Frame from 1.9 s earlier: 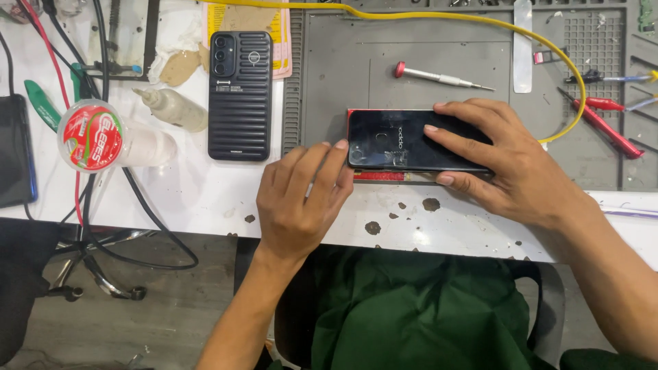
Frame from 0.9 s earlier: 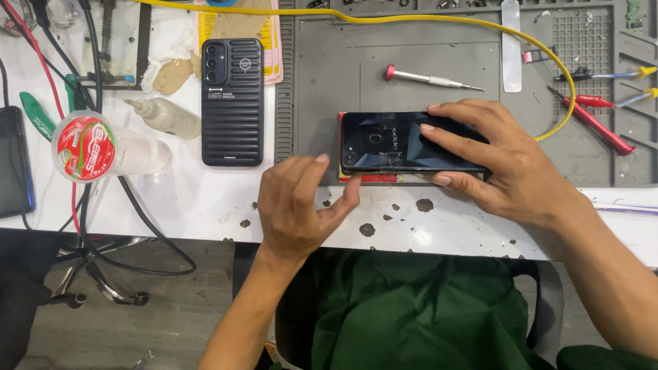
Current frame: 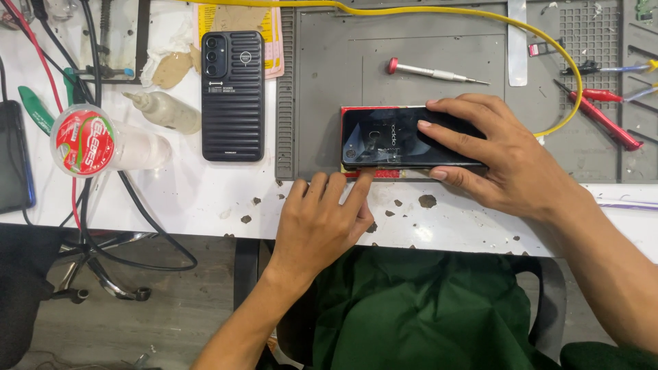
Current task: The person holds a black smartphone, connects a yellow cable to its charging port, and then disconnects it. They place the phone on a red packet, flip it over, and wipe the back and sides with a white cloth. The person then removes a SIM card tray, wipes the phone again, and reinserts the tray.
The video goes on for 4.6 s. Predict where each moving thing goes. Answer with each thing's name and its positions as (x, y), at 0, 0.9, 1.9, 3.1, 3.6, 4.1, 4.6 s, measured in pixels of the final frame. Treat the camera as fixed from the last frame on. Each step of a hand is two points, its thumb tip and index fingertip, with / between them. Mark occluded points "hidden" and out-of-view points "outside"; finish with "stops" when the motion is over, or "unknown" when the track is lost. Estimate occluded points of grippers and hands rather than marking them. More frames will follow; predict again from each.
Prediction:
left hand: (356, 194)/(364, 174) (359, 191)/(369, 165) (359, 177)/(364, 89) (355, 175)/(361, 108) stops
right hand: (436, 173)/(422, 128) (439, 172)/(427, 126) (430, 178)/(424, 118) (437, 180)/(430, 103) (437, 177)/(428, 100) (442, 177)/(428, 113) (449, 184)/(459, 120)

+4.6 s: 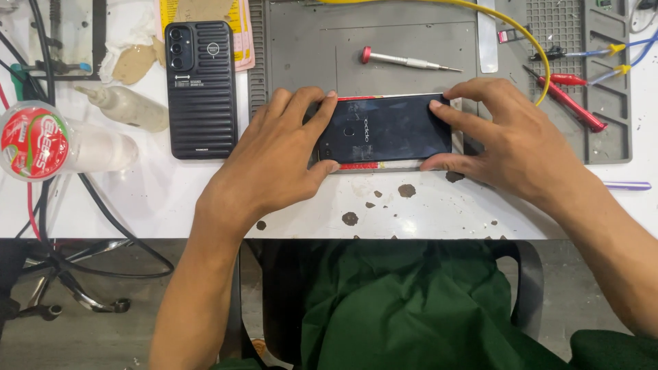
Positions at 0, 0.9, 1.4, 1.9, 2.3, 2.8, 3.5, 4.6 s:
black Oppo smartphone: (385, 128) (384, 130) (391, 126) (388, 126) (386, 127) (386, 126) (384, 130) (438, 36)
red and white Zevan packet: (385, 164) (385, 164) (385, 164) (385, 164) (385, 164) (385, 164) (385, 164) (451, 99)
left hand: (335, 165)/(332, 98) (369, 175)/(354, 88) (386, 166)/(376, 91) (384, 167)/(375, 94) (380, 171)/(362, 83) (346, 161)/(344, 102) (348, 185)/(343, 105) (415, 131)/(403, 69)
right hand: (428, 173)/(435, 108) (431, 177)/(442, 95) (459, 139)/(458, 116) (478, 130)/(472, 98) (433, 166)/(425, 119) (432, 167)/(422, 103) (388, 185)/(400, 129) (461, 136)/(461, 109)

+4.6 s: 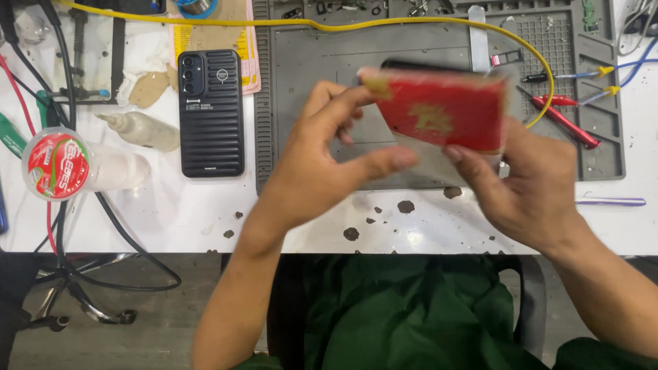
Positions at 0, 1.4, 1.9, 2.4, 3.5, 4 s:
black Oppo smartphone: (427, 66) (467, 241) (475, 251) (441, 231) (537, 229) (507, 195)
red and white Zevan packet: (440, 123) (522, 252) (530, 257) (526, 274) (581, 253) (521, 226)
left hand: (405, 155)/(395, 95) (484, 288)/(487, 224) (485, 293)/(486, 252) (487, 276)/(512, 268) (486, 263)/(465, 211) (500, 256)/(470, 190)
right hand: (453, 155)/(453, 130) (485, 238)/(444, 212) (467, 265)/(447, 219) (478, 250)/(447, 221) (528, 254)/(492, 204) (507, 213)/(480, 191)

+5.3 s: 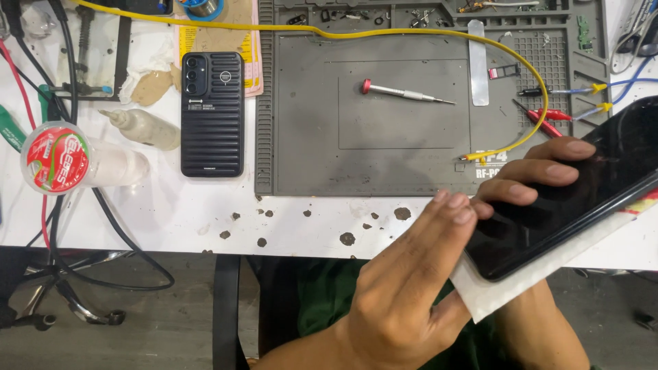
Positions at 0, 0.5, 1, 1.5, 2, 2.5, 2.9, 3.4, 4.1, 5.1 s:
black Oppo smartphone: (571, 193) (561, 199) (584, 206) (531, 157) (374, 152) (370, 173) (372, 183) (403, 222) (439, 193) (388, 186)
red and white Zevan packet: (560, 257) (520, 306) (539, 329) (531, 174) (366, 184) (361, 199) (368, 220) (395, 251) (376, 195) (336, 122)
left hand: (478, 261)/(463, 215) (486, 253)/(529, 246) (521, 279)/(546, 269) (471, 266)/(428, 197) (373, 167)/(398, 114) (368, 180)/(389, 126) (361, 192)/(381, 141) (406, 242)/(401, 170) (363, 184)/(331, 138) (381, 155)/(392, 140)
right hand: (622, 205)/(584, 152) (546, 180)/(548, 181) (509, 251)/(514, 256) (513, 191)/(507, 150) (412, 250)/(461, 204) (425, 267)/(454, 240) (425, 309)/(458, 241) (461, 230)/(463, 216) (428, 220)/(440, 199) (468, 126)/(462, 126)

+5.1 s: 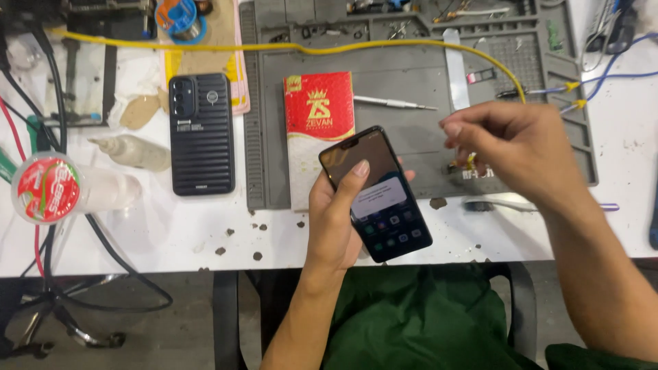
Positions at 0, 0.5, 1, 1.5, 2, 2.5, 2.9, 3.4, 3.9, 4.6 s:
black Oppo smartphone: (375, 194) (373, 194) (372, 199) (372, 197) (371, 200) (372, 201) (376, 203) (383, 210) (391, 217) (394, 217)
SIM card tray: (481, 76) (481, 76) (481, 76) (482, 75) (481, 78) (482, 78) (482, 78) (493, 74) (463, 144) (429, 165)
left hand: (365, 165)/(376, 148) (343, 162)/(362, 141) (331, 156)/(370, 144) (335, 157)/(373, 149) (338, 163)/(370, 152) (340, 164)/(371, 153) (351, 168)/(375, 154) (357, 176)/(389, 175) (390, 189)/(389, 162) (400, 191)/(382, 168)
right hand: (449, 130)/(444, 130) (396, 200)/(400, 154) (509, 73)/(514, 74) (482, 69)/(499, 65) (487, 70)/(499, 68) (489, 74)/(498, 77) (484, 74)/(501, 78) (494, 65)/(500, 71) (464, 133)/(469, 137) (422, 158)/(430, 167)

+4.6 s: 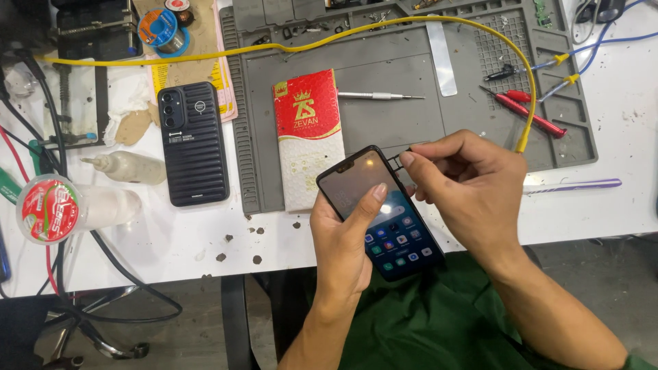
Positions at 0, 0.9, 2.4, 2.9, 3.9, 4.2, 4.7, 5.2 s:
black Oppo smartphone: (380, 214) (377, 198) (389, 219) (405, 214) (413, 214) (414, 224) (403, 230) (408, 221)
left hand: (382, 188)/(366, 166) (344, 183)/(350, 146) (408, 274)/(408, 150) (450, 277)/(375, 148) (446, 269)/(403, 151) (432, 281)/(420, 156) (414, 272)/(419, 168) (440, 260)/(405, 155)
right hand: (403, 153)/(412, 161) (407, 209)/(390, 174) (396, 246)/(402, 210) (436, 235)/(434, 215) (449, 214)/(446, 199) (429, 216)/(433, 205) (431, 207)/(437, 194) (427, 198)/(433, 200)

